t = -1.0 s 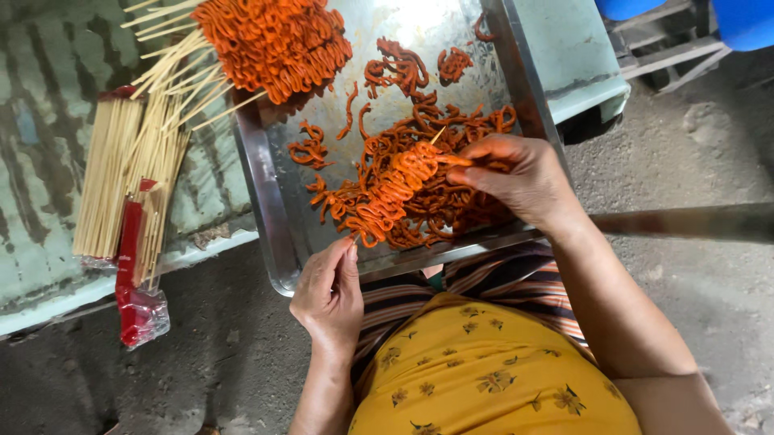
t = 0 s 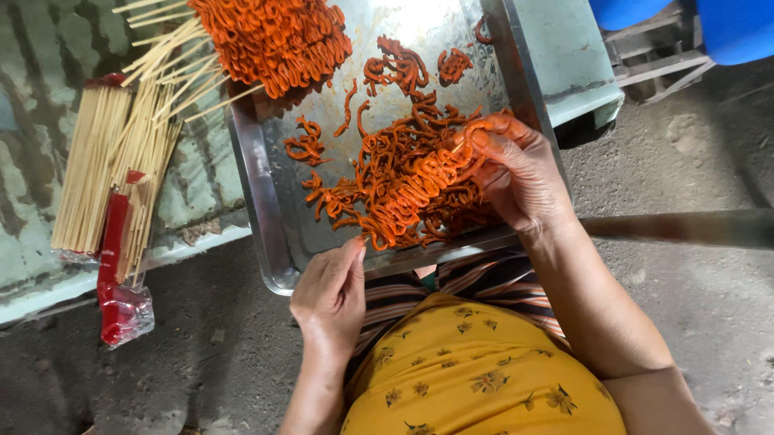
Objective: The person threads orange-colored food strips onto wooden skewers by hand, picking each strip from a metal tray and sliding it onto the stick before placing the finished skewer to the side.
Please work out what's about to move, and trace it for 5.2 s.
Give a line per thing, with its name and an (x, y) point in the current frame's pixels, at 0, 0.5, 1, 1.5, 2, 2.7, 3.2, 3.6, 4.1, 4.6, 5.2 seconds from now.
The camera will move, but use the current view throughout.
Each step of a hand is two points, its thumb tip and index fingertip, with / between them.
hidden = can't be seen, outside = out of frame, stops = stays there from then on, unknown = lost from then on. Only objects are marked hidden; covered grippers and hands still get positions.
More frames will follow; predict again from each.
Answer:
wooden skewer threaded with orange strips: (414, 193) (405, 191) (409, 190) (409, 192) (406, 189) (407, 190) (405, 193) (405, 193) (423, 210) (411, 195) (406, 198)
orange food strip: (481, 126) (469, 145) (464, 148) (455, 156) hidden hidden hidden hidden hidden hidden hidden
orange food strip: hidden hidden hidden hidden hidden (440, 114) (433, 122) (425, 127) (445, 152) (453, 145) (449, 146)
right hand: (484, 139)/(482, 126) (488, 134)/(476, 129) (479, 140)/(474, 130) (469, 153)/(469, 141) (476, 144)/(469, 133) (475, 138)/(467, 127) (473, 143)/(469, 132) (464, 146)/(463, 133) (479, 149)/(453, 153) (479, 142)/(470, 129) (476, 149)/(472, 137)

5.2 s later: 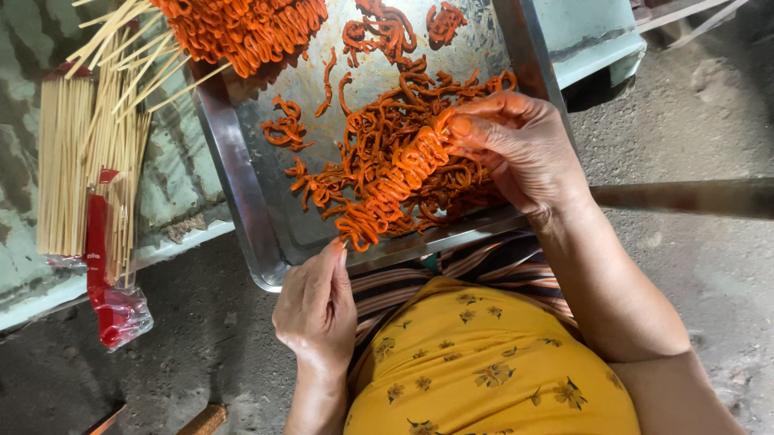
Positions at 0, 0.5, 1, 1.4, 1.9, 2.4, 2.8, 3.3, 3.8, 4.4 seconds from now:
wooden skewer threaded with orange strips: (395, 184) (404, 178) (406, 171) (417, 149) (415, 150) (422, 135) (428, 129) (430, 128) (433, 128) (429, 136)
left hand: (346, 250)/(336, 244) (354, 246)/(344, 238) (361, 231)/(353, 225) (355, 228)/(352, 221) (352, 223)/(347, 217) (360, 219)/(353, 213) stops
right hand: (473, 124)/(469, 110) (467, 129)/(461, 105) (449, 136)/(447, 107) (481, 110)/(452, 80) (445, 134)/(448, 95) (392, 195)/(388, 140) (389, 186)/(383, 135) (396, 185)/(396, 131) (399, 180)/(400, 129) (424, 145)/(422, 124)

